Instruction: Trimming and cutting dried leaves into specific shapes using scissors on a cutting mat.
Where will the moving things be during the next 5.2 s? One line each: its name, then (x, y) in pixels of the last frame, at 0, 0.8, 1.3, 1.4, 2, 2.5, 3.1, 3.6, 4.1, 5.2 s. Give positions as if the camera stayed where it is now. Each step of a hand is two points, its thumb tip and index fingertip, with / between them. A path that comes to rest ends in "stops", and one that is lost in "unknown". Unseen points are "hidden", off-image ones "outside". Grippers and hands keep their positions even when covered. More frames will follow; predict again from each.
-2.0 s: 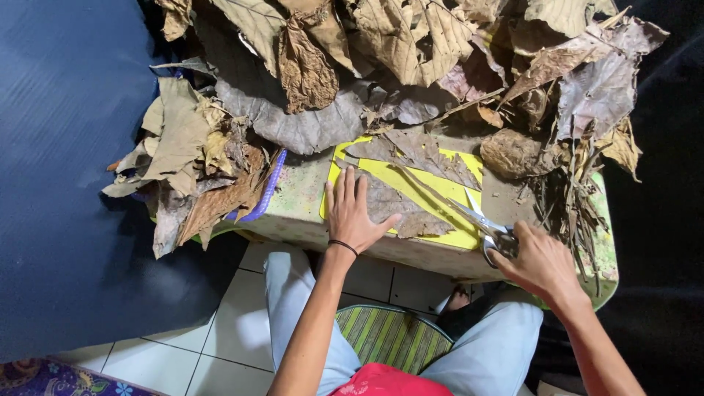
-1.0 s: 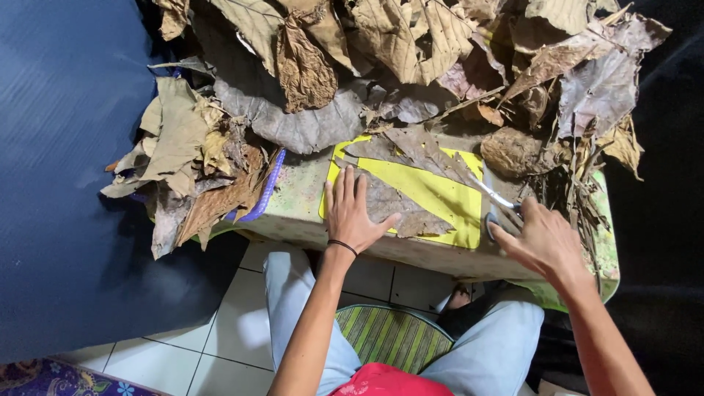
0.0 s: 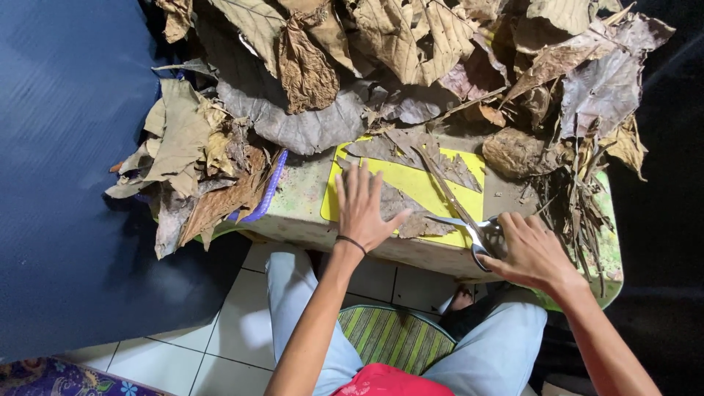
black-handled scissors: (472, 229) (465, 233) (540, 241) (544, 237) (505, 211) stops
broad gray-brown leaf half: (396, 207) (387, 201) (393, 201) (394, 201) (400, 205) (395, 205) (398, 205) (396, 203) (394, 199) (380, 196)
narrow ragged leaf half: (418, 153) (418, 153) (418, 153) (418, 153) (418, 153) (418, 153) (418, 153) (418, 153) (398, 146) (391, 171)
long leaf midrib: (445, 190) (456, 210) (456, 210) (456, 210) (456, 210) (442, 194) (597, 171) (579, 171) stops
left hand: (411, 210)/(379, 167) (427, 197)/(438, 177) (424, 195)/(427, 171) (424, 194)/(426, 172) (393, 188)/(387, 168) (390, 210)/(367, 176) (386, 208)/(363, 172) (370, 197)/(345, 169) (367, 192)/(343, 174) (349, 178)/(349, 175)
right hand: (480, 257)/(504, 231) (482, 260)/(494, 228) (547, 276)/(574, 263) (540, 263)/(565, 260) (501, 236)/(508, 232) (464, 227)/(463, 222) (605, 219)/(606, 220) (606, 192)/(631, 207) (413, 151)/(425, 129) (406, 171)/(417, 168)

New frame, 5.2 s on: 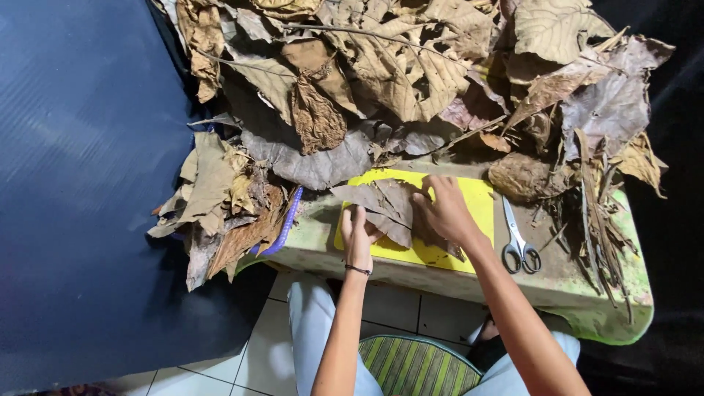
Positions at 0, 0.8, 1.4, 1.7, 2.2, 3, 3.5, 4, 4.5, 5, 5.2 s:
broad gray-brown leaf half: (392, 223) (234, 176) (204, 175) (207, 177) hidden hidden hidden hidden hidden hidden hidden
narrow ragged leaf half: (394, 199) (220, 146) (212, 156) (216, 159) hidden hidden hidden hidden hidden hidden hidden
rounded tan dried leaf: (553, 29) (553, 29) (553, 29) (553, 29) (553, 29) (593, 2) (586, 3) outside (585, 9) (429, 223) (436, 224)
left hand: (361, 208)/(362, 205) (220, 174)/(153, 165) (224, 209)/(217, 177) (226, 208)/(220, 179) (243, 146)/(225, 114) (564, 14)/(528, 0) (546, 20)/outside (545, 4)/outside (485, 49)/(481, 11) (384, 226)/(380, 213) (409, 221)/(403, 196)
right hand: (415, 198)/(425, 195) (260, 137)/(265, 133) (239, 195)/(234, 170) (234, 201)/(232, 183) (260, 153)/(253, 133) (634, 35)/(631, 16) (622, 33)/(611, 30) (621, 25)/(629, 4) (617, 76)/(616, 38) (466, 233)/(458, 217) (466, 239)/(462, 219)

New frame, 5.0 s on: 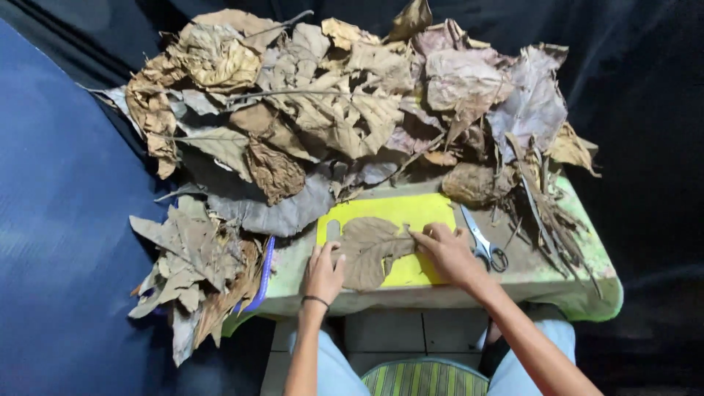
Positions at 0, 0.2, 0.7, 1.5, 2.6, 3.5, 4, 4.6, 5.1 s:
black-handled scissors: (481, 241) (481, 241) (481, 241) (488, 240) (443, 268) (450, 259) (457, 239) stops
left hand: (344, 259)/(340, 247) (364, 250)/(354, 227) (414, 254)/(415, 228) stops
right hand: (421, 248)/(411, 235) (423, 253)/(415, 235) (431, 245)/(432, 222) (493, 257)/(503, 263) (443, 276)/(444, 298) (453, 278)/(461, 290) (458, 259)/(469, 261) (461, 259)/(464, 260) (473, 250)/(471, 248)

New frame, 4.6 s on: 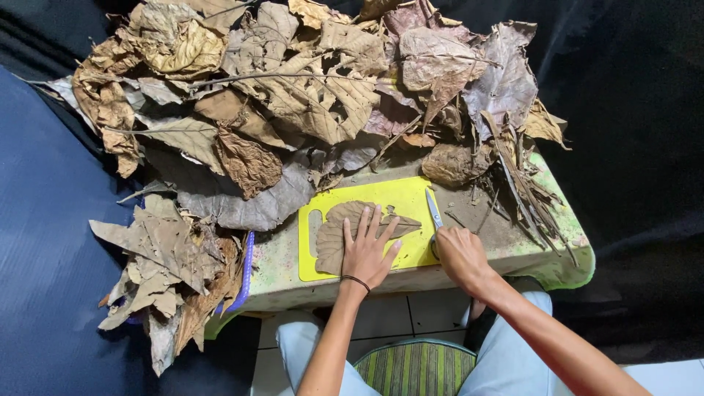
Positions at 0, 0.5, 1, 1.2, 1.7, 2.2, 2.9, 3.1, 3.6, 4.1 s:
black-handled scissors: (437, 222) (438, 227) (438, 227) (438, 227) (438, 227) (438, 227) (441, 227) (446, 235) (456, 231) (452, 240)
short thin leaf stalk: (456, 220) (457, 218) (458, 217) (505, 174) (518, 151) hidden hidden hidden hidden hidden
left hand: (400, 242)/(396, 219) (398, 241)/(395, 219) (399, 240)/(397, 219) (399, 241)/(396, 219) (400, 240)/(401, 219) (389, 231)/(375, 205) (401, 244)/(380, 218) stops
right hand: (443, 243)/(447, 245) (454, 234)/(452, 232) (468, 225)/(469, 225) (490, 201)/(491, 200) (520, 169)/(525, 169) (464, 227)/(466, 219) (452, 242)/(459, 237) (470, 236)/(474, 246) (486, 222)/(487, 236) (480, 248)/(481, 247)

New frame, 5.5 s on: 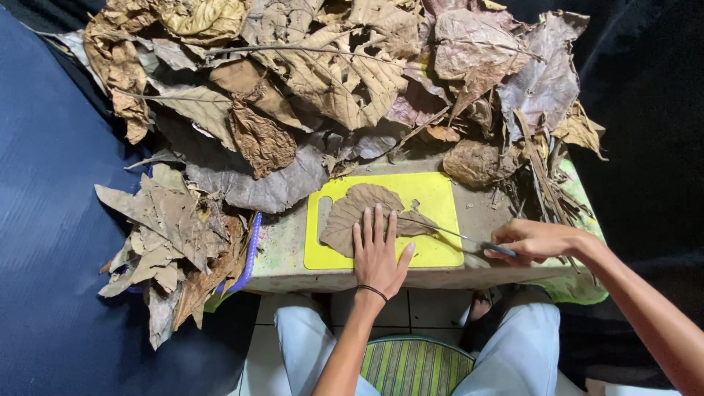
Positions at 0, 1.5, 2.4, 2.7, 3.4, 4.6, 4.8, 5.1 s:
black-handled scissors: (475, 242) (473, 243) (458, 241) (458, 241) (449, 237) (438, 233) stops
right hand: (493, 254)/(509, 266) (488, 254)/(514, 265) (476, 255)/(489, 264) (476, 254)/(484, 261) (463, 248)/(475, 254) (447, 242)/(465, 249) stops

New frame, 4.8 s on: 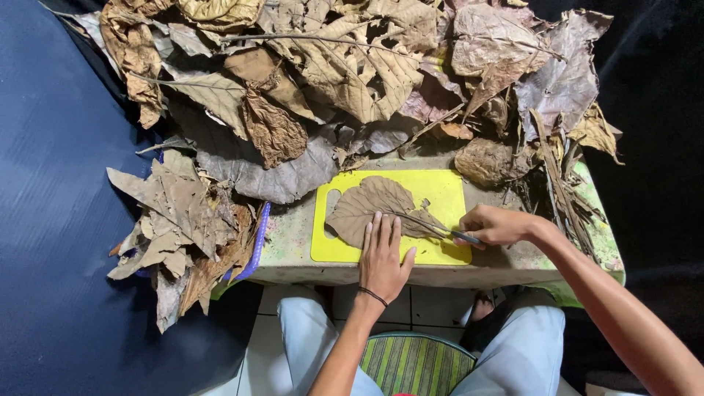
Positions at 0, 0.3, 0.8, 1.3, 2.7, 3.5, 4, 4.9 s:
black-handled scissors: (448, 231) (450, 230) (447, 228) (435, 222) (431, 220) (434, 214) (423, 215) (416, 212)
right hand: (457, 242)/(475, 247) (456, 238)/(475, 244) (458, 235)/(475, 240) (450, 229)/(465, 234) (444, 224)/(455, 231) (447, 216)/(451, 223) (438, 220)/(450, 223) (434, 218)/(443, 220)

